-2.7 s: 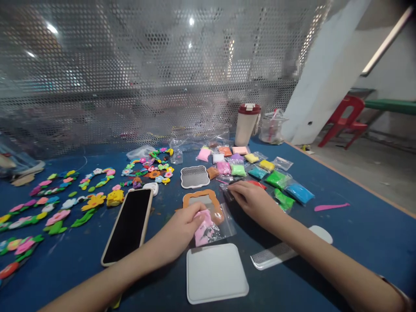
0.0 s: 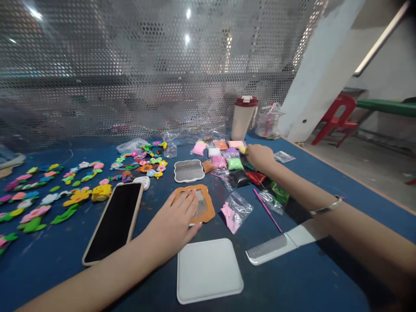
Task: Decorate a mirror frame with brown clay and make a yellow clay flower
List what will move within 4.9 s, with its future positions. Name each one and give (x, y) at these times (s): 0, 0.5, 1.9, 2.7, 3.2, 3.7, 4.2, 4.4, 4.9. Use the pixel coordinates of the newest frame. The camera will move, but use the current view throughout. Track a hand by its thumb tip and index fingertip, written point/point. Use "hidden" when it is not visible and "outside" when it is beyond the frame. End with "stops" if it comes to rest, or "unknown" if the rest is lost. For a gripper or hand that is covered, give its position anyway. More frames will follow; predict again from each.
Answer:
bag of pale yellow clay: (243, 149) (215, 184) (213, 212) (213, 207) (217, 206) (217, 215) (223, 218) (223, 224) (221, 227)
left hand: (200, 223)/(200, 200) (205, 206)/(208, 211) (226, 240)/(208, 253) (205, 212)/(207, 227) (201, 208)/(199, 211) (205, 219)/(204, 218) (210, 221)/(209, 223) (214, 229)/(214, 226) (211, 233)/(210, 239)
right hand: (243, 152)/(245, 147) (217, 192)/(211, 183) (219, 240)/(223, 256) (224, 208)/(219, 189) (224, 207)/(226, 194) (215, 234)/(215, 207) (219, 226)/(219, 216) (221, 231)/(217, 224) (218, 240)/(213, 240)

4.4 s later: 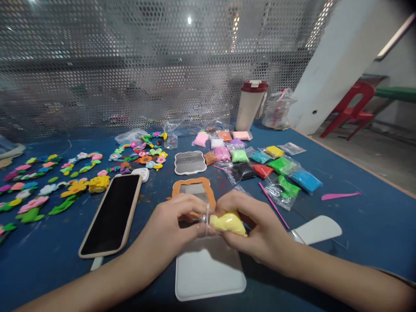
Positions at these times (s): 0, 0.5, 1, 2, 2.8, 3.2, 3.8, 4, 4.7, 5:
bag of pale yellow clay: (226, 223) (224, 227) (233, 198) (222, 217) (222, 231) (225, 250) (257, 181) stops
white rounded square board: (210, 267) (210, 267) (210, 267) (210, 267) (210, 267) (210, 267) (210, 267) (208, 269) (213, 243) (213, 243)
pale yellow clay piece: hidden (208, 229) (179, 173) (186, 214) (190, 214) (196, 228) (192, 215) (190, 212) (198, 220) (208, 224)
left hand: (216, 228)/(215, 224) (211, 231)/(210, 238) (184, 169)/(193, 179) (209, 214)/(196, 231) (213, 212)/(202, 232) (219, 224)/(204, 244) (207, 209)/(197, 233) (203, 212)/(206, 212) (215, 223)/(208, 241) (218, 227)/(205, 254)
right hand: (223, 230)/(219, 222) (220, 238)/(214, 240) (229, 203)/(227, 189) (218, 221)/(215, 216) (225, 205)/(229, 216) (216, 219)/(221, 231) (225, 221)/(226, 208) outside/(209, 255) (212, 238)/(212, 231) (216, 233)/(215, 233)

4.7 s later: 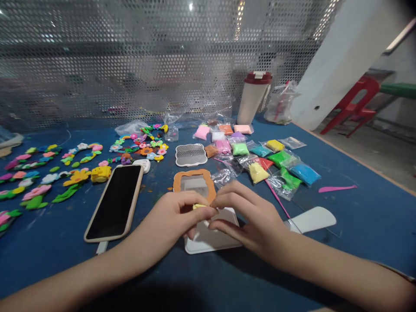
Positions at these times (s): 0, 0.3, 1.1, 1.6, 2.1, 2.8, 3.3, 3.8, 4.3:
pale yellow clay piece: (200, 206) (209, 210) hidden hidden hidden hidden hidden hidden hidden
small yellow clay ball: hidden hidden hidden (221, 206) (224, 197) (219, 207) (215, 215) (210, 221) hidden
left hand: (216, 208)/(209, 225) (219, 213)/(207, 236) (210, 248)/(195, 245) (209, 253)/(206, 238) (210, 251)/(200, 247) (210, 251)/(204, 241) (210, 251)/(206, 241) (210, 246)/(199, 246) (196, 200)/(193, 216)
right hand: (213, 222)/(213, 216) (217, 218)/(216, 219) (224, 199)/(225, 200) (219, 208)/(218, 213) (220, 198)/(220, 200) (215, 217)/(212, 224) (216, 220)/(211, 223) (216, 217)/(212, 222) (213, 214)/(208, 220)

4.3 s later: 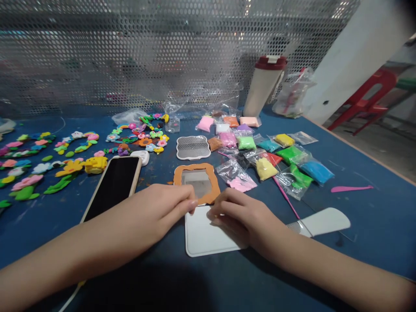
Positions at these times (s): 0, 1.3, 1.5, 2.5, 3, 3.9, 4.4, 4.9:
pale yellow clay piece: hidden (203, 199) (205, 202) (206, 202) (215, 212) (198, 192) (207, 200) (208, 200)
small yellow clay ball: hidden hidden hidden hidden hidden hidden (235, 190) (235, 203)
left hand: (199, 200)/(195, 217) (209, 199)/(214, 203) (211, 199)/(214, 209) (212, 202)/(213, 198) (226, 215)/(222, 204) (209, 189)/(207, 199) (213, 200)/(215, 204) (215, 199)/(216, 202)
right hand: (218, 215)/(212, 221) (224, 220)/(220, 217) (223, 219)/(221, 216) (222, 221)/(220, 211) (222, 219)/(224, 220) (233, 199)/(228, 198) (234, 192)/(225, 191) (230, 204)/(225, 205)

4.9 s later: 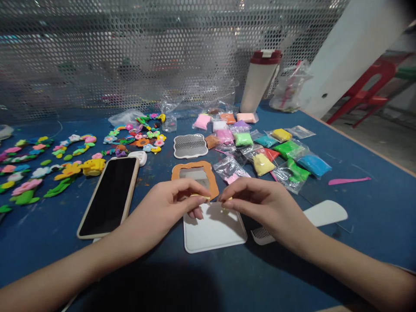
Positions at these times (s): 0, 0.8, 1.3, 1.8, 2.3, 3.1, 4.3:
pale yellow clay piece: (203, 197) (199, 191) (197, 190) (201, 192) (201, 192) (193, 211) (202, 198)
small yellow clay ball: (224, 210) hidden hidden hidden (214, 215) (211, 227) (211, 227)
small yellow clay ball: (229, 198) (230, 197) (226, 199) hidden hidden (216, 222) (216, 222)
left hand: (209, 196)/(211, 199) (204, 188)/(208, 192) (205, 188)/(207, 190) (201, 189)/(207, 193) (201, 188)/(206, 192) (211, 218)/(201, 219) (213, 205)/(214, 197)
right hand: (225, 200)/(220, 201) (223, 199)/(223, 203) (221, 202)/(219, 205) (213, 216)/(210, 216) (215, 222)/(216, 207) (227, 198)/(219, 185) (214, 213)/(211, 202)

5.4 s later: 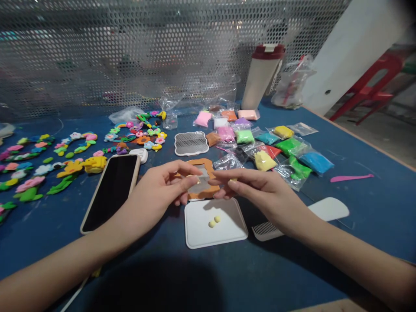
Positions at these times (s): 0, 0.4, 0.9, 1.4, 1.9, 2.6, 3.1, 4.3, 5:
pale yellow clay piece: (197, 181) (199, 186) (204, 189) (209, 194) (213, 199) (199, 182) (204, 189) stops
small yellow clay ball: hidden (231, 184) (228, 188) (226, 192) (224, 197) (220, 178) (237, 185) hidden (226, 200)
left hand: (201, 175)/(200, 177) (208, 190)/(207, 183) (210, 192)/(209, 186) (214, 197)/(212, 192) (215, 196)/(214, 199) (206, 182)/(202, 185) (211, 191)/(207, 191) (211, 189)/(210, 190) (209, 189)/(209, 194)
right hand: (227, 184)/(213, 179) (225, 187)/(221, 186) (225, 187)/(220, 193) (219, 198)/(220, 194) (220, 203)/(219, 201) (228, 179)/(223, 182) (225, 191)/(235, 186) (223, 190)/(220, 193) (227, 203)/(224, 204)

